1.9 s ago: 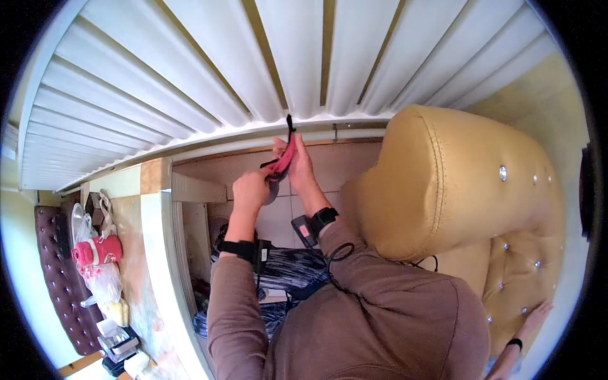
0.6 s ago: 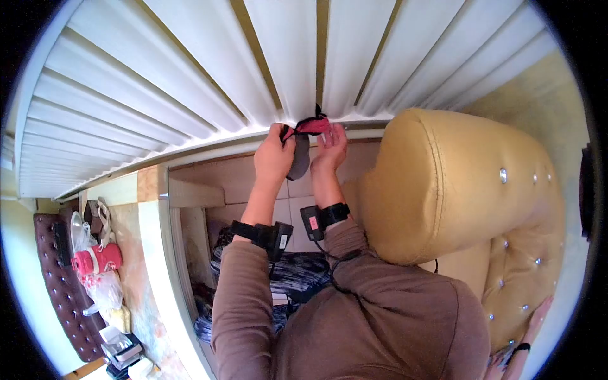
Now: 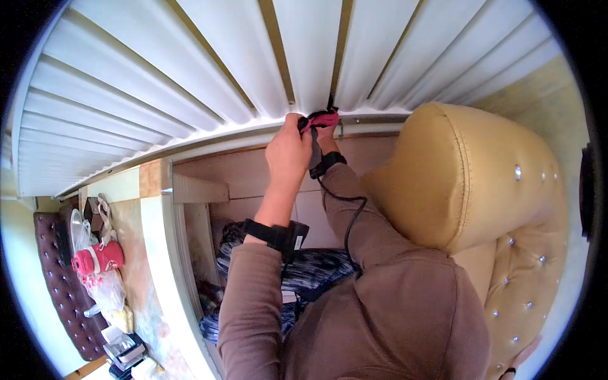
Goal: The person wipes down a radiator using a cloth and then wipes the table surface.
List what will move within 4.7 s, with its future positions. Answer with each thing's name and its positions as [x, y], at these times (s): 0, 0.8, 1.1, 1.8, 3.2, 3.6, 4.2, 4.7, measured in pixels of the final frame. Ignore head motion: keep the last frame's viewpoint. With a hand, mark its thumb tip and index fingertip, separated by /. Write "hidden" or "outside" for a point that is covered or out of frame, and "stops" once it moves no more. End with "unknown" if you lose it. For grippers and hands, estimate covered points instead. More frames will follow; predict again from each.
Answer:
pink and gray cleaning cloth: [317, 125] [318, 125] [322, 122] [325, 121] [272, 159] [275, 166] [329, 123] [316, 126]
left hand: [308, 129]/[298, 120] [307, 129]/[297, 119] [309, 126]/[300, 116] [313, 142]/[319, 134] [255, 170]/[259, 159] [277, 133]/[263, 128] [230, 186]/[219, 168] [235, 186]/[226, 166]
right hand: [325, 112]/[318, 106] [328, 116]/[320, 112] [319, 112]/[315, 108] [330, 118]/[315, 120] [306, 148]/[317, 145] [278, 150]/[276, 139] [330, 122]/[344, 113] [313, 128]/[336, 112]

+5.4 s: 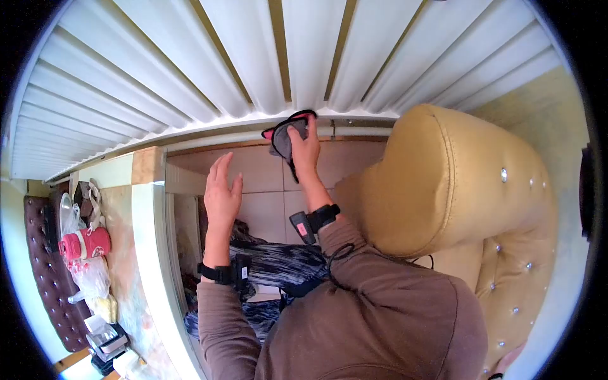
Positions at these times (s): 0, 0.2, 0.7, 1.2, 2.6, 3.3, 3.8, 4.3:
pink and gray cleaning cloth: [286, 136] [297, 130] [258, 148] [235, 177] [238, 178] [219, 185] [228, 198] [264, 139]
left hand: [239, 176]/[230, 153] [234, 181]/[225, 160] [228, 183]/[215, 165] [227, 178]/[219, 174] [231, 183]/[228, 175] [235, 194]/[210, 185] [232, 195]/[221, 186] [191, 265]/[187, 255]
right hand: [293, 127]/[320, 112] [299, 126]/[320, 113] [258, 144]/[268, 131] [236, 168]/[239, 164] [241, 187]/[235, 168] [228, 169]/[225, 172] [233, 181]/[225, 180] [256, 138]/[262, 128]

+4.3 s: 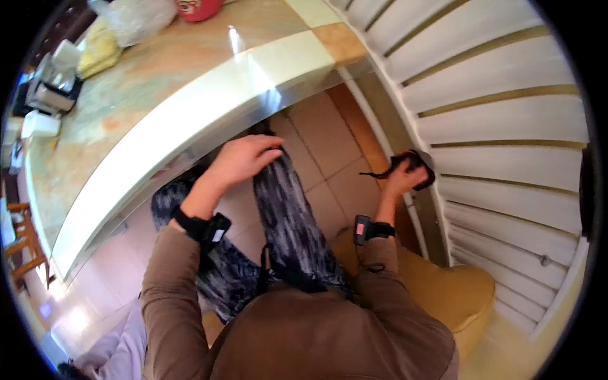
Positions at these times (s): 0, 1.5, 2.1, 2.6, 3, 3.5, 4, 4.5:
pink and gray cleaning cloth: [411, 167] [390, 211] [427, 218] [379, 200] [387, 175] [381, 162] [375, 151] [391, 184]
left hand: [278, 154]/[281, 140] [247, 165]/[252, 153] [245, 163]/[251, 153] [240, 167]/[246, 156] [243, 166]/[249, 157] [248, 158]/[254, 149] [242, 164]/[248, 155] [239, 161]/[243, 160]
right hand: [410, 160]/[419, 162] [413, 211]/[416, 207] [436, 215]/[446, 222] [395, 187]/[394, 184] [386, 166]/[399, 158] [328, 81]/[338, 69] [379, 152]/[390, 143] [389, 175]/[403, 171]

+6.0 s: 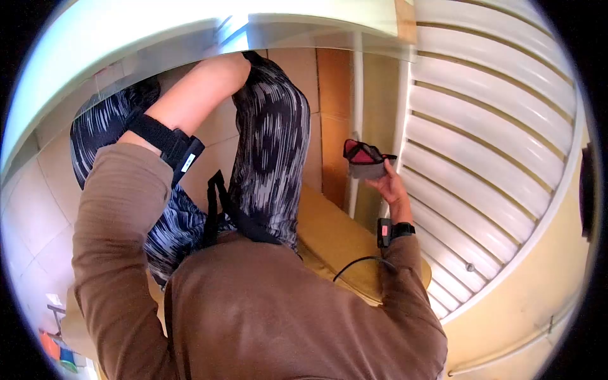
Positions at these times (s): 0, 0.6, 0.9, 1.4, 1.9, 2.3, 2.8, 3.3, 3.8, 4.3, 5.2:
pink and gray cleaning cloth: [365, 160] [402, 99] [395, 108] [420, 51] [389, 121] [356, 171] [389, 109] [382, 169] [390, 78] [418, 112] [446, 116]
left hand: [222, 71]/[228, 68] [234, 70]/[240, 66] [231, 69]/[237, 65] [234, 73]/[234, 70] [229, 74]/[232, 70] [232, 64]/[241, 54] [229, 67]/[242, 51] [225, 68]/[235, 52] [231, 66]/[243, 51] [233, 60]/[236, 54] [233, 68]/[241, 52]
right hand: [385, 161]/[373, 161] [409, 103]/[421, 105] [389, 112]/[399, 98] [397, 55]/[399, 40] [391, 133]/[393, 116] [358, 178]/[359, 173] [401, 121]/[403, 114] [389, 177]/[391, 170] [399, 93]/[401, 85] [438, 124]/[435, 112] [437, 113]/[441, 105]

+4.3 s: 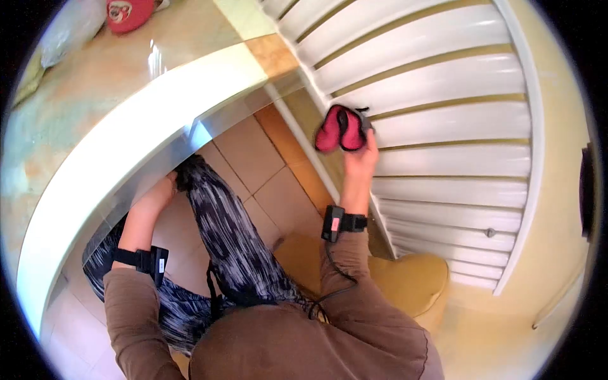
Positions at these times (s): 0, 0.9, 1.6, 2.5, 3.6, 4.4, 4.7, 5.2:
pink and gray cleaning cloth: [343, 129] [369, 114] [516, 137] [425, 144] [364, 185] [380, 196] [349, 202] [293, 177]
left hand: [170, 183]/[171, 176] [174, 189]/[174, 172] [170, 185]/[171, 168] [167, 188]/[167, 171] [165, 189]/[166, 171] [162, 187]/[163, 170] [166, 187]/[167, 170] [185, 186]/[188, 173]
right hand: [367, 127]/[360, 117] [357, 119]/[357, 108] [489, 138]/[497, 130] [467, 164]/[464, 149] [391, 196]/[384, 188] [416, 204]/[410, 202] [376, 209]/[374, 206] [327, 165]/[313, 161]

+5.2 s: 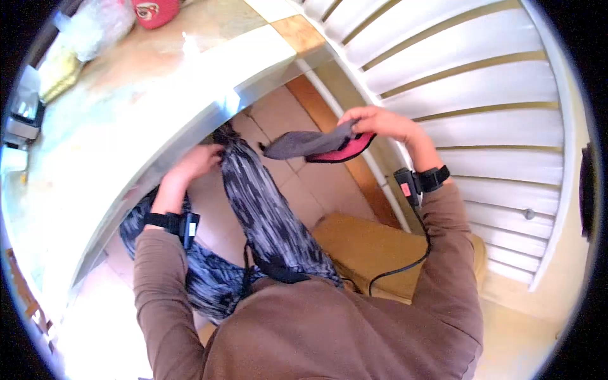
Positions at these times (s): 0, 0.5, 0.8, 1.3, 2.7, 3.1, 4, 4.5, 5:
pink and gray cleaning cloth: [321, 144] [339, 147] [330, 164] [282, 202] [320, 169] [327, 145] [327, 117] [199, 66] [263, 8]
left hand: [220, 159]/[223, 147] [300, 174]/[292, 125] [280, 166]/[282, 156] [191, 189]/[275, 148] [242, 139]/[238, 128] [264, 146]/[255, 132] [321, 187]/[331, 140] [185, 231]/[174, 217] [176, 226]/[170, 216]
right hand: [353, 132]/[341, 129] [374, 121]/[330, 105] [373, 134]/[350, 106] [339, 142]/[263, 154] [372, 166]/[387, 134] [369, 158]/[373, 155] [364, 109]/[341, 91] [175, 94]/[183, 53] [236, 20]/outside

